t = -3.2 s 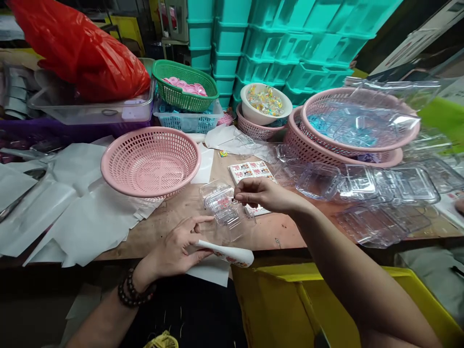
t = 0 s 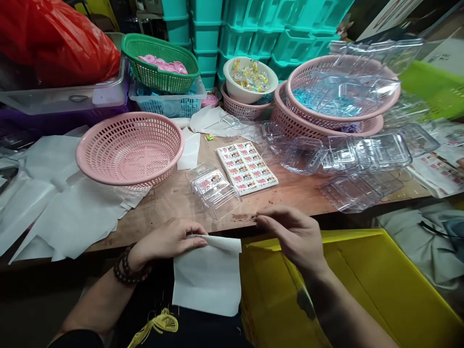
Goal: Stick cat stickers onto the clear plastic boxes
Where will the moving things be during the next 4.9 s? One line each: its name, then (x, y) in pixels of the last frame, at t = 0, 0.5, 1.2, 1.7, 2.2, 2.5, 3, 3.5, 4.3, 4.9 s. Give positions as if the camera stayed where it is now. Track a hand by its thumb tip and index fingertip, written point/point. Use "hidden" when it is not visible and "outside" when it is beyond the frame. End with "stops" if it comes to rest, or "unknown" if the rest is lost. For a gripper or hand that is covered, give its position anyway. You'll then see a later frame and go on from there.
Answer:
white sticker backing sheet: (207, 274) (226, 262) (226, 260) (224, 248) (225, 252) (197, 250) (196, 249) (192, 245) (176, 257) (187, 254)
clear plastic box: (220, 198) (220, 198) (220, 198) (220, 198) (219, 193) (214, 187) (215, 191) (212, 187) (215, 194) (214, 192)
cat sticker: (245, 217) (229, 210) (228, 208) (230, 202) (226, 200) hidden hidden hidden hidden (219, 201)
left hand: (207, 243)/(206, 244) (208, 247)/(213, 249) (208, 246)/(213, 248) (210, 238)/(213, 239) (206, 236)/(211, 239) (198, 227)/(197, 230) (200, 225)/(205, 224) (197, 222)/(200, 224) (173, 236)/(172, 242) (197, 230)/(200, 229)
right hand: (258, 217)/(257, 217) (235, 207)/(238, 206) (232, 205)/(235, 203) (229, 205)/(231, 194) (232, 188)/(230, 187) (206, 199)/(219, 170) (204, 199)/(220, 176) (201, 193)/(214, 180) (207, 198)/(227, 174) (208, 243)/(213, 224)

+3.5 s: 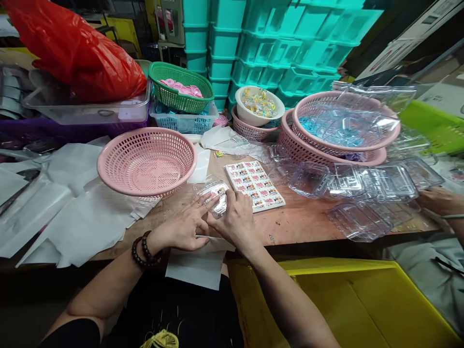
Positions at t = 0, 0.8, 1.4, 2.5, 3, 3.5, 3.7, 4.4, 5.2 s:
white sticker backing sheet: (199, 263) (187, 276) (198, 272) hidden hidden (58, 162) stops
clear plastic box: (220, 203) (224, 211) (223, 209) (223, 209) (223, 209) (223, 209) (223, 209) (221, 217) (217, 221)
cat sticker: hidden hidden (208, 246) (278, 222) (237, 191) (224, 194) (222, 195) (227, 213) (215, 211)
left hand: (204, 238)/(207, 240) (182, 251)/(180, 258) (207, 248)/(209, 247) unknown
right hand: (210, 209)/(223, 196) (217, 215)/(237, 192) (218, 263)/(222, 243) (281, 222)/(285, 221) (238, 191)/(245, 195) (223, 190)/(232, 195) (222, 191)/(231, 196) (233, 208)/(238, 215) (221, 205)/(227, 215)

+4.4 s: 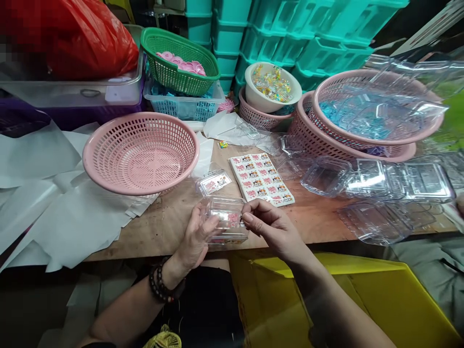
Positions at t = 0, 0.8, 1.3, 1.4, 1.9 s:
clear plastic box: (225, 219) (221, 224) (219, 223) (220, 224) (220, 228)
cat sticker: (233, 218) (220, 216) (218, 214) (219, 216) (219, 221)
left hand: (217, 211)/(213, 196) (199, 207)/(206, 193) (202, 210)/(206, 193) (208, 214)/(206, 195) (215, 218)/(206, 198)
right hand: (242, 214)/(246, 219) (227, 210)/(234, 219) (226, 210)/(232, 218) (225, 210)/(231, 218) (228, 214)/(233, 222)

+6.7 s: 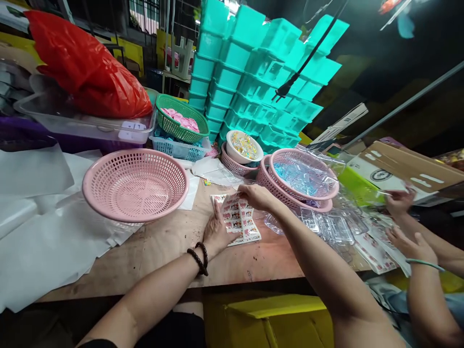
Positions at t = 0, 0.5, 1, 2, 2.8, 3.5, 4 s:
full cat sticker sheet: (236, 214) (253, 196) (231, 218) (231, 218) (231, 216) (198, 344) (183, 324)
left hand: (239, 234)/(215, 198) (209, 209)/(198, 195) (224, 221)/(223, 206) (187, 238)/(181, 219) (178, 260)/(179, 245) (193, 299)/(193, 289) (187, 304)/(187, 309)
right hand: (242, 194)/(240, 195) (258, 177)/(257, 178) (276, 219)/(289, 220) (243, 227)/(237, 217) (244, 199)/(247, 200) (211, 304)/(217, 298) (199, 322)/(204, 315)

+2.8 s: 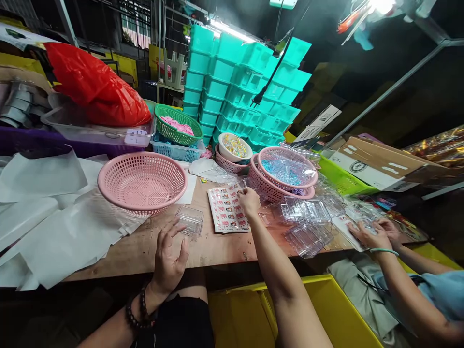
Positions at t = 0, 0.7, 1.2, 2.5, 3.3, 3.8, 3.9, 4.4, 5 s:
full cat sticker sheet: (228, 209) (205, 299) (192, 286) (177, 276) (173, 263) (176, 258) (176, 258) (178, 255) (175, 259)
left hand: (184, 239)/(185, 227) (199, 264)/(199, 260) (195, 268)/(195, 274) (175, 246)/(170, 256) (177, 241)/(175, 221) (177, 246)/(176, 220) (178, 246)/(176, 220) (181, 247)/(183, 222) (179, 256)/(183, 229)
right hand: (238, 192)/(241, 193) (213, 260)/(218, 262) (205, 272)/(208, 274) (203, 286)/(197, 283) (199, 220)/(201, 226) (197, 218)/(199, 225) (197, 218)/(199, 225) (195, 221)/(197, 226) (194, 232)/(202, 223)

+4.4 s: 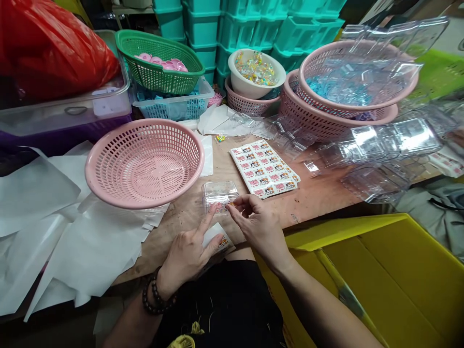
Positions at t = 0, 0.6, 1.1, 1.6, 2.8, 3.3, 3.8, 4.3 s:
full cat sticker sheet: (217, 240) (216, 249) (223, 263) (231, 288) (222, 270) (230, 240) (226, 238) (227, 238)
cat sticker: hidden hidden hidden hidden (212, 246) (225, 187) (218, 187) (218, 187)
left hand: (218, 234)/(210, 203) (219, 249)/(215, 213) (207, 253)/(198, 230) (221, 269)/(215, 263) (234, 255)/(231, 251) (221, 247)/(226, 247) (217, 242)/(221, 243) (221, 239)/(223, 241)
right hand: (228, 203)/(232, 207) (232, 222)/(239, 205) (240, 247)/(238, 221) (231, 268)/(238, 277) (238, 261)/(222, 260) (234, 183)/(243, 188) (220, 180)/(231, 183) (222, 181)/(230, 183)

